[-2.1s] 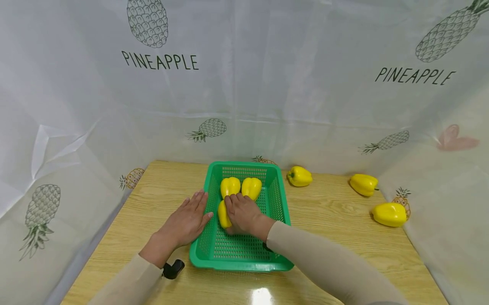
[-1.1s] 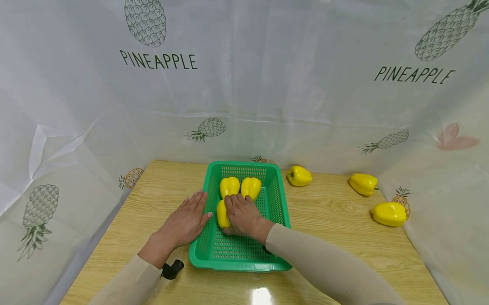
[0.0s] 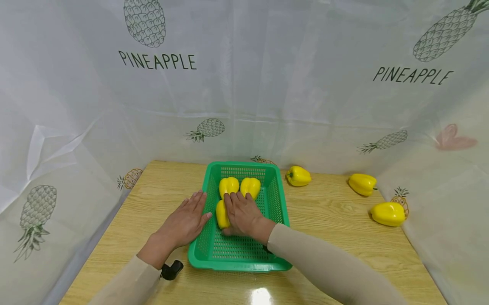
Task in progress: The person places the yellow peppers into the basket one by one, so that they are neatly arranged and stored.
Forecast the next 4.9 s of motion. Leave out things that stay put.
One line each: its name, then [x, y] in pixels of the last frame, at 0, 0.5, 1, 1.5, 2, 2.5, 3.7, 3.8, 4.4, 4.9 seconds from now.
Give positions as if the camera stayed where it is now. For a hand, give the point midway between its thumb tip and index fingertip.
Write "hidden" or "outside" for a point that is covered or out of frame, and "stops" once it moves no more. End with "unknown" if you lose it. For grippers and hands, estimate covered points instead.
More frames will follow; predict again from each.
yellow bell pepper: [298, 176] [298, 176] [298, 176] [298, 176] [296, 175] [297, 176] [316, 197] [316, 200] [309, 206] [308, 206]
right hand: [223, 216] [240, 201] [289, 175] [305, 179] [301, 176] [299, 177] [321, 200] [319, 202] [314, 209] [310, 207]

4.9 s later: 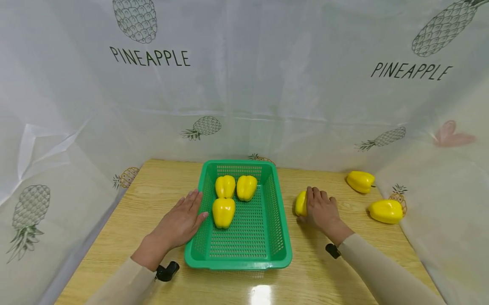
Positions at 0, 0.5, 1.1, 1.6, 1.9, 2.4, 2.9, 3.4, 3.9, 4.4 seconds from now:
yellow bell pepper: [304, 204] [306, 201] [303, 197] [302, 194] [301, 188] [273, 180] [244, 193] [242, 208] [242, 210] [241, 212]
right hand: [307, 205] [310, 204] [307, 200] [307, 199] [305, 193] [277, 184] [248, 199] [245, 212] [243, 217] [243, 222]

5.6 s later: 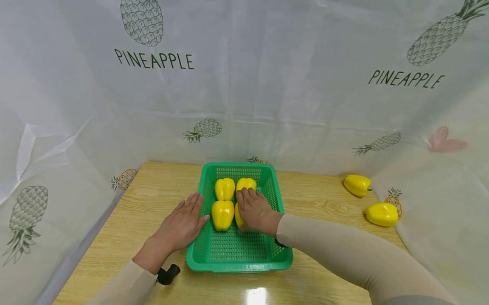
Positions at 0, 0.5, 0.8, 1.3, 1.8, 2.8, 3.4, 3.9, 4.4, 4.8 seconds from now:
yellow bell pepper: [242, 215] [252, 212] stops
yellow bell pepper: [382, 214] [382, 214] [382, 214] [382, 214] [382, 214] [381, 211] [383, 211] [375, 210] [347, 205] [335, 204]
right hand: [239, 218] [237, 205] [239, 194] [275, 174] [324, 179] [381, 208] [388, 213] [378, 212] [351, 208] [339, 206]

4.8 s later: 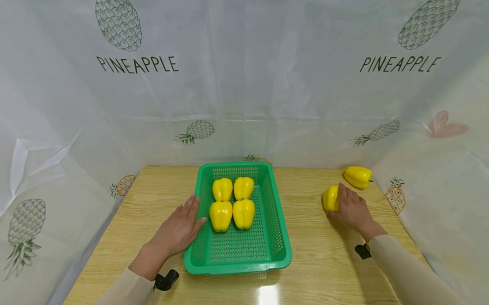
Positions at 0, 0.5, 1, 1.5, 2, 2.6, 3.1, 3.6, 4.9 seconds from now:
yellow bell pepper: [333, 199] [330, 196] [325, 191] [312, 186] [277, 186] [238, 209] [228, 230] [225, 231] [224, 236]
right hand: [338, 201] [335, 200] [329, 196] [317, 188] [281, 189] [241, 214] [231, 235] [225, 236] [221, 240]

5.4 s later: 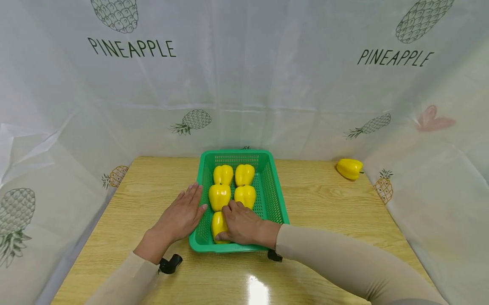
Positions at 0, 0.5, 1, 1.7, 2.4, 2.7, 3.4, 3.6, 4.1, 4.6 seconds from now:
yellow bell pepper: [349, 169] [349, 169] [349, 169] [349, 169] [349, 166] [348, 166] [347, 169] [344, 171] [330, 184] [327, 186]
right hand: [221, 230] [222, 226] [248, 207] [322, 167] [350, 167] [352, 169] [353, 174] [351, 176] [333, 191] [329, 187]

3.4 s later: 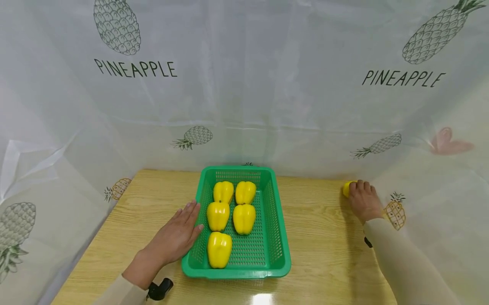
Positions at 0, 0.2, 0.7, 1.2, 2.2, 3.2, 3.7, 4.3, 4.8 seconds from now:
yellow bell pepper: [352, 189] [350, 191] [333, 204] [330, 207] [326, 205] [303, 196] [257, 223] [243, 243] [241, 245]
right hand: [360, 194] [357, 196] [338, 212] [333, 207] [329, 208] [306, 199] [260, 225] [243, 246] [241, 248]

